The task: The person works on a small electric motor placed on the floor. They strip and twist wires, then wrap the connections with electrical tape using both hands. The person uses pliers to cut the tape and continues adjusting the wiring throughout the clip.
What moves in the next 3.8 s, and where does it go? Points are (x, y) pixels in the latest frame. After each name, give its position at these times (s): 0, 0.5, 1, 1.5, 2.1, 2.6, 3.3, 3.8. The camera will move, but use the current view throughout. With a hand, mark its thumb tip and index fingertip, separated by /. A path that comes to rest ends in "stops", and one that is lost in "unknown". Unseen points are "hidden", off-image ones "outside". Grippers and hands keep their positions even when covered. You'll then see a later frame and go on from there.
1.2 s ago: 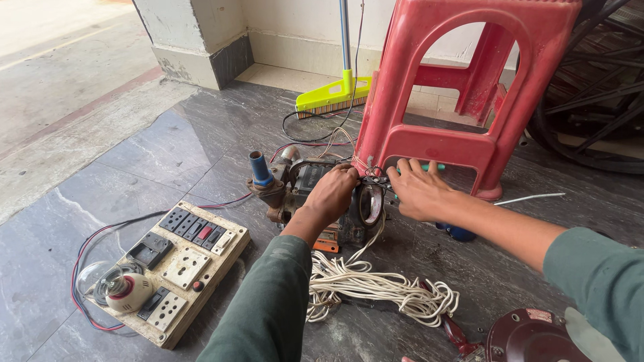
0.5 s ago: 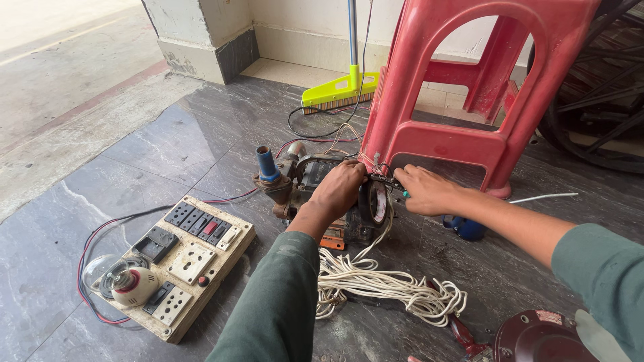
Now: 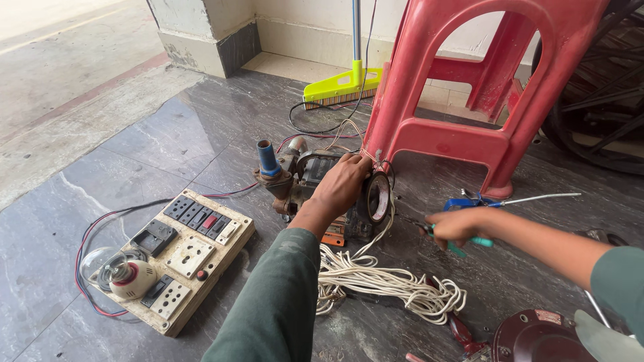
green-handled pliers: (439, 233) (408, 256) stops
roll of black electrical tape: (376, 198) (374, 197) (375, 198) (385, 195) (386, 199) (389, 200) (391, 194) (392, 192)
right hand: (437, 250)/(417, 237) (357, 170)/(355, 188) (371, 165)/(361, 185) (367, 156)/(366, 175) (364, 152)/(359, 168) (365, 150)/(369, 172) (366, 162)/(361, 180) (361, 161)/(363, 177)

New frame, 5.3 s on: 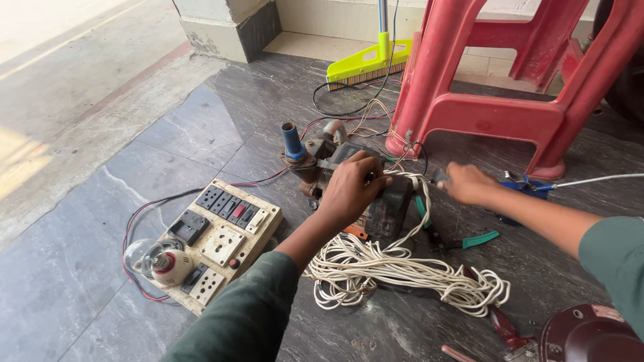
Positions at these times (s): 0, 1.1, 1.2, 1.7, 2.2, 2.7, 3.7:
roll of black electrical tape: (441, 180) (447, 224) stops
small electric pump motor: (357, 186) (354, 189) (355, 191) (352, 186) (352, 186) (352, 186) (341, 181)
bundle of white cable: (401, 270) (385, 284) (387, 290) (372, 300) (366, 296) (331, 282) (324, 283)
left hand: (390, 182)/(377, 176) (346, 178)/(339, 169) (346, 175)/(339, 160) (330, 295)/(328, 262) (335, 290)/(304, 301) (285, 248)/(265, 255) (269, 207)/(276, 219)
right hand: (433, 183)/(448, 174) (386, 178)/(410, 192) (391, 179)/(413, 197) (403, 184)/(405, 201) (416, 181)/(410, 203) (376, 165)/(381, 174) (329, 238)/(305, 214)

